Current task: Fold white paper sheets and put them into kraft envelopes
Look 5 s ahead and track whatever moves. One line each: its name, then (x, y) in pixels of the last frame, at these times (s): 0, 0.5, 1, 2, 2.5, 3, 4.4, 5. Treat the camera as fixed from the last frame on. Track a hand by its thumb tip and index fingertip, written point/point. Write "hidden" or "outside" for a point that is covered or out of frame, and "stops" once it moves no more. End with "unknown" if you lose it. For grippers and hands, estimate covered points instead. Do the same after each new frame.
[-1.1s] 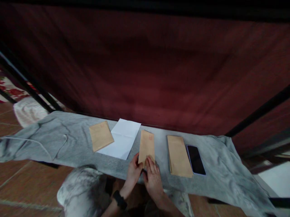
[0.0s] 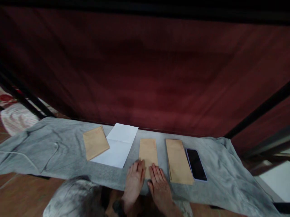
left hand: (143, 170)/(144, 162) (158, 150)/(158, 142) (157, 159)/(160, 150) (139, 178)/(150, 171) (146, 188)/(156, 179) (155, 201)/(157, 179) (151, 161)/(152, 152) (156, 157)/(157, 148)
right hand: (149, 181)/(150, 168) (148, 181)/(151, 167) (149, 181)/(151, 168) (157, 182)/(152, 172) (145, 155)/(145, 147) (139, 156)/(137, 149) (150, 180)/(151, 166) (150, 189)/(148, 174)

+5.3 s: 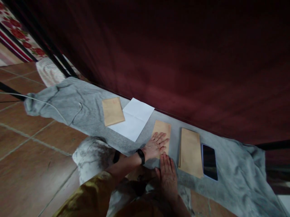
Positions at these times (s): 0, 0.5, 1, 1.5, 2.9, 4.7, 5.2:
kraft envelope with red print: (161, 137) (160, 139) (160, 139) (160, 141) (160, 139) (167, 140) (163, 138)
left hand: (165, 148)/(169, 140) (153, 170)/(160, 156) (153, 174)/(157, 157) (151, 177)/(152, 157) (158, 149)/(160, 137) (164, 150)/(161, 143) (152, 147)/(154, 138)
right hand: (157, 169)/(162, 157) (157, 172)/(164, 160) (152, 169)/(157, 156) (158, 174)/(165, 162) (161, 135)/(167, 130) (168, 154)/(159, 150) (159, 164)/(159, 152)

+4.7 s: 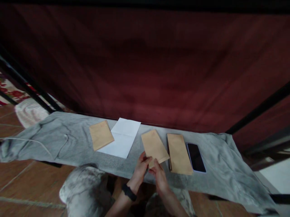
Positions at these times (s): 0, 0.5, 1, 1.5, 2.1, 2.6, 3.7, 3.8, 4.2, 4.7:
left hand: (152, 157)/(150, 152) (143, 159)/(145, 150) (155, 174)/(154, 160) (160, 148)/(160, 140) (151, 156)/(150, 147) (153, 177)/(153, 162) (150, 176)/(152, 161) (150, 176)/(153, 162) (150, 175)/(153, 161) (149, 174)/(152, 161)
right hand: (156, 160)/(150, 159) (152, 172)/(150, 161) (155, 176)/(153, 163) (152, 175)/(153, 163) (151, 175)/(153, 162) (151, 162)/(149, 153) (150, 169)/(151, 158) (150, 171)/(151, 159) (149, 170)/(152, 158) (153, 174)/(152, 162)

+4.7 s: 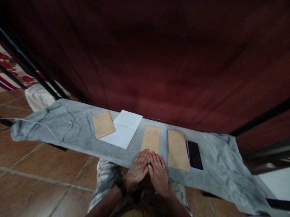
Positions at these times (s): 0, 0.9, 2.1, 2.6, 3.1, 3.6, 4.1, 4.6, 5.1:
left hand: (147, 166)/(151, 155) (156, 142)/(154, 133) (150, 177)/(151, 158) (149, 169)/(148, 156) (157, 152)/(158, 144) (160, 141)/(158, 133) (154, 138)/(150, 130) (155, 142)/(157, 135) (160, 147)/(161, 138)
right hand: (151, 167)/(150, 156) (149, 170)/(153, 158) (151, 176)/(155, 162) (149, 171)/(152, 158) (151, 167)/(153, 157) (151, 166)/(153, 155) stops

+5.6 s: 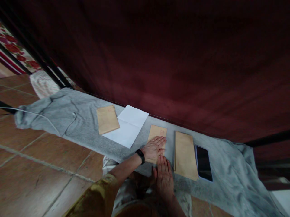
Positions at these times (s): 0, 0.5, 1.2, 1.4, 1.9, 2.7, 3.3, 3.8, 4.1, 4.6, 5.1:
left hand: (164, 151)/(167, 142) (161, 157)/(165, 149) (153, 160)/(158, 153) (153, 159)/(158, 152) (152, 158)/(158, 151) (163, 153)/(166, 146) (154, 154)/(155, 143) (146, 155)/(146, 145) (156, 174)/(160, 162) (156, 177)/(159, 162) (151, 160)/(150, 149)
right hand: (155, 169)/(158, 157) (155, 168)/(158, 158) (157, 143)/(161, 136) (158, 137)/(163, 131) (159, 145)/(163, 138) (149, 170)/(152, 162) (149, 170)/(156, 157) (153, 174)/(162, 162) (154, 176)/(161, 164) (155, 179)/(163, 167) (157, 176)/(163, 163)

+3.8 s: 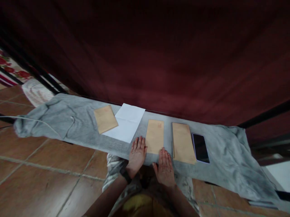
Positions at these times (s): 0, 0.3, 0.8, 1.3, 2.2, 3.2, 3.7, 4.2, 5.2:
kraft envelope with red print: (155, 136) (154, 138) (154, 138) (154, 137) (157, 137) (154, 138) (154, 136) (154, 137) (175, 131)
left hand: (146, 147)/(145, 138) (157, 162)/(160, 151) (157, 165)/(159, 152) (151, 151)/(149, 142) (152, 148)/(152, 138) (162, 129)/(161, 122) (154, 146)/(156, 138) unknown
right hand: (154, 163)/(161, 151) (155, 165)/(160, 153) (156, 167)/(162, 155) (157, 164)/(162, 152) (157, 155)/(153, 156) (151, 159)/(156, 148) (152, 160)/(156, 148) (152, 159)/(157, 148) (195, 169)/(195, 160)

